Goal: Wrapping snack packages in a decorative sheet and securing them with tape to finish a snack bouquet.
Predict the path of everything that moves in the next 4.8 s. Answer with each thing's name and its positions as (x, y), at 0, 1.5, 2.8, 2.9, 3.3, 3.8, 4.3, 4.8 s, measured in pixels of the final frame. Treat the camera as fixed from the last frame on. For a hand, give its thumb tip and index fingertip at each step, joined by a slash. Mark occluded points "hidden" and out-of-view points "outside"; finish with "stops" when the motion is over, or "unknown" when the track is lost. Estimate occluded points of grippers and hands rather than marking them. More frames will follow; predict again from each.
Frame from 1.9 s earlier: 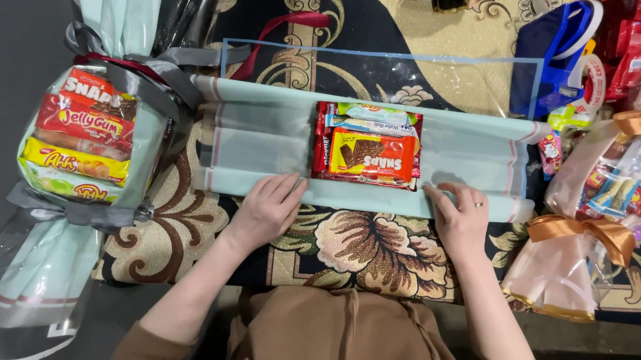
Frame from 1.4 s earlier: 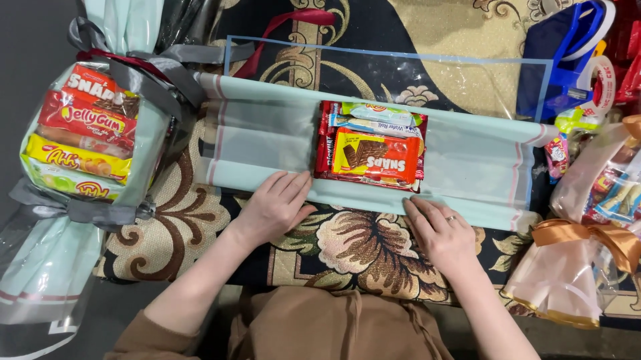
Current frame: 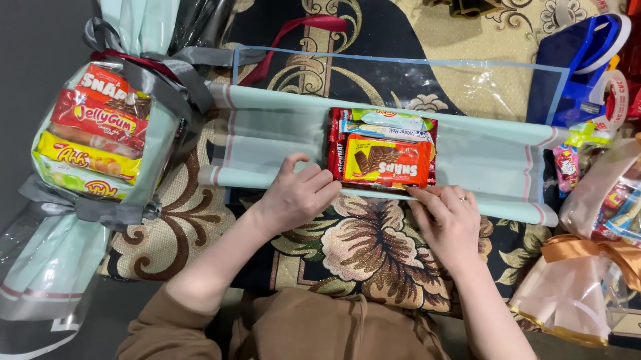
piece of clear tape: hidden hidden hidden hidden (599, 99) (587, 112) (576, 118) (415, 184)
left hand: (338, 186)/(338, 186) (370, 176)/(374, 173) (379, 169)/(390, 169) (378, 170)/(389, 170) (380, 170)/(390, 168) (378, 167)/(389, 168) (390, 173)/(390, 172) (393, 174)/(387, 170)
right hand: (414, 198)/(413, 193) (407, 183)/(409, 180) (614, 91)/(597, 101) (596, 93)/(586, 99) (603, 97)/(604, 114) (587, 113)/(588, 113) (575, 120)/(570, 123) (426, 188)/(418, 181)

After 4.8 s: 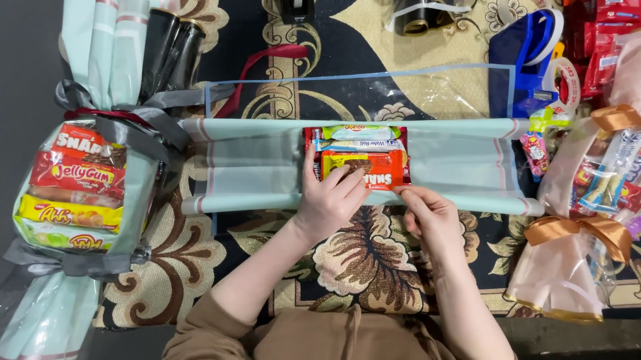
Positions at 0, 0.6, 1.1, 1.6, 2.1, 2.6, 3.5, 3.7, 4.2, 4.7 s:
piece of clear tape: hidden hidden hidden hidden (543, 105) (489, 115) (365, 191) (346, 192) (343, 191) hidden
left hand: (371, 185)/(365, 182) (371, 185)/(366, 181) (371, 185)/(365, 181) (373, 186)/(368, 186) (373, 185)/(367, 184) (372, 185)/(368, 183) (324, 193)/(333, 181) (324, 193)/(332, 183) (325, 193)/(332, 190) (332, 199)/(330, 191)
right hand: (406, 193)/(398, 188) (391, 195)/(389, 189) (466, 149)/(468, 137) (542, 80)/(557, 88) (543, 108)/(545, 112) (484, 125)/(493, 106) (369, 188)/(405, 142) (339, 205)/(358, 170) (337, 202)/(359, 184) (367, 169)/(369, 164)

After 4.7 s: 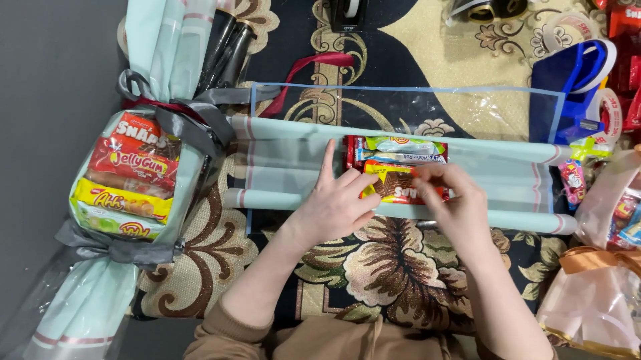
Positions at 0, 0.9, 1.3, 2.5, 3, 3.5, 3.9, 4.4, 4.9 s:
mint green wrapping sheet: (397, 174) (400, 180) (400, 180) (411, 180) (405, 182) (406, 181) (403, 189) (401, 194) (398, 196)
bundle of snack packs: (397, 170) (400, 173) (400, 174) (409, 186) (406, 186) (408, 184) (400, 190) (398, 195) (396, 197)
clear blue-edged cellophane sheet: (403, 145) (401, 144) (400, 143) (425, 140) (417, 152) (417, 149) (422, 149) (418, 155) (418, 157)
left hand: (374, 209)/(374, 201) (392, 214)/(416, 182) (395, 226)/(424, 173) (406, 216)/(425, 201) (403, 238)/(424, 190) (418, 233)/(422, 190) (385, 144)/(390, 137) (398, 177)/(397, 157) (395, 179)/(399, 161)
right hand: (414, 182)/(418, 178) (410, 104)/(409, 91) (405, 107)/(410, 94) (451, 95)/(459, 95) (431, 131)/(426, 123) (427, 154)/(432, 138) (440, 167)/(435, 158) (454, 182)/(456, 166) (445, 181)/(443, 177)

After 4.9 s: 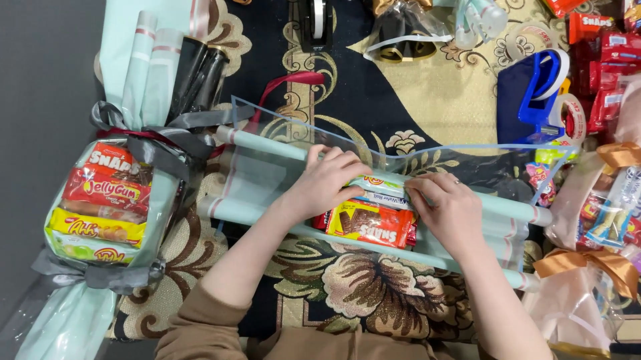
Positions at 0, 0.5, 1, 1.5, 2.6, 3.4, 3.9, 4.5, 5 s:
mint green wrapping sheet: (369, 208) (367, 209) (367, 209) (366, 209) (368, 213) (367, 226) (365, 241) (372, 217) (372, 217)
bundle of snack packs: (367, 209) (366, 211) (365, 210) (364, 211) (368, 215) (369, 229) (372, 246) (374, 218) (374, 219)
clear blue-edged cellophane sheet: (386, 170) (384, 173) (385, 170) (384, 173) (384, 171) (389, 172) (430, 151) (477, 131) (397, 159)
left hand: (364, 192)/(367, 174) (367, 196)/(365, 167) (359, 187)/(354, 169) (357, 184)/(355, 180) (372, 260)/(382, 183) (361, 255)/(393, 203) (370, 278)/(394, 214) (374, 265)/(395, 183) (366, 201)/(376, 183)
right hand: (412, 192)/(411, 188) (410, 200)/(403, 197) (411, 201)/(404, 196) (406, 200)/(402, 199) (400, 169)/(416, 132) (403, 131)/(409, 130) (473, 73)/(484, 88) (524, 201)/(538, 178) (430, 200)/(431, 192)

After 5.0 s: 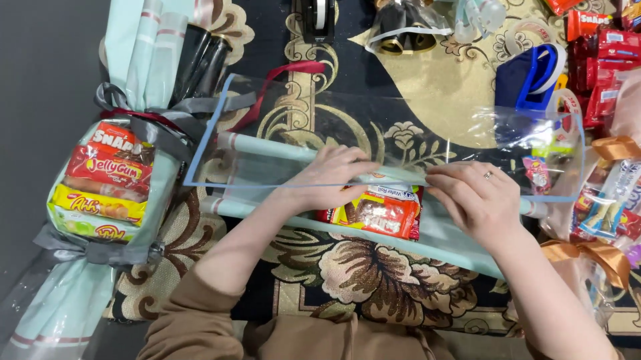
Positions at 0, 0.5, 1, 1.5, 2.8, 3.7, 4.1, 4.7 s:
clear blue-edged cellophane sheet: (396, 145) (386, 166) (370, 194) (371, 210) (410, 117) (408, 103) stops
left hand: (364, 189)/(375, 172) (367, 177)/(374, 165) (339, 184)/(346, 166) (339, 173)/(340, 158) (357, 202)/(354, 176) stops
right hand: (426, 184)/(428, 177) (433, 204)/(436, 197) (386, 271)/(389, 261) (400, 193)/(399, 180) (351, 119)/(341, 111) (582, 116)/(566, 101) (548, 106)/(556, 110) (556, 128)/(558, 127)

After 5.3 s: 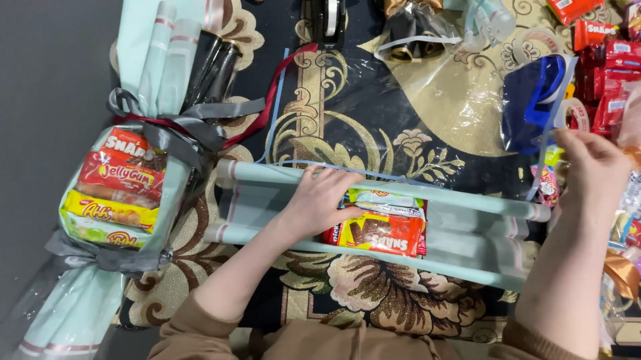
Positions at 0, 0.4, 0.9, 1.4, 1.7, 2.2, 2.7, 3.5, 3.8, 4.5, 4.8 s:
clear blue-edged cellophane sheet: (421, 110) (421, 110) (421, 110) (421, 110) (421, 110) (421, 110) (410, 109) (394, 114) (417, 153) (383, 231) (379, 226)
piece of clear tape: (554, 133) (371, 186) (369, 185) (369, 188) (372, 187) (368, 182) hidden hidden hidden hidden hidden
left hand: (365, 212)/(363, 181) (365, 212)/(360, 183) (364, 210)/(365, 187) (366, 210)/(364, 193) (367, 211)/(363, 193) (367, 212)/(361, 185) (358, 199)/(359, 183) (334, 110)/(340, 120) (288, 161)/(328, 163) (348, 312)/(353, 288) (349, 275)/(351, 254)
right hand: (552, 136)/(553, 135) (393, 191)/(377, 186) (381, 186)/(370, 183) (381, 199)/(370, 185) (388, 194)/(368, 183) (386, 196)/(370, 183) (401, 191)/(409, 167) (480, 137)/(483, 133) (564, 192)/(558, 180) (438, 239)/(429, 231) (385, 178)/(367, 175)

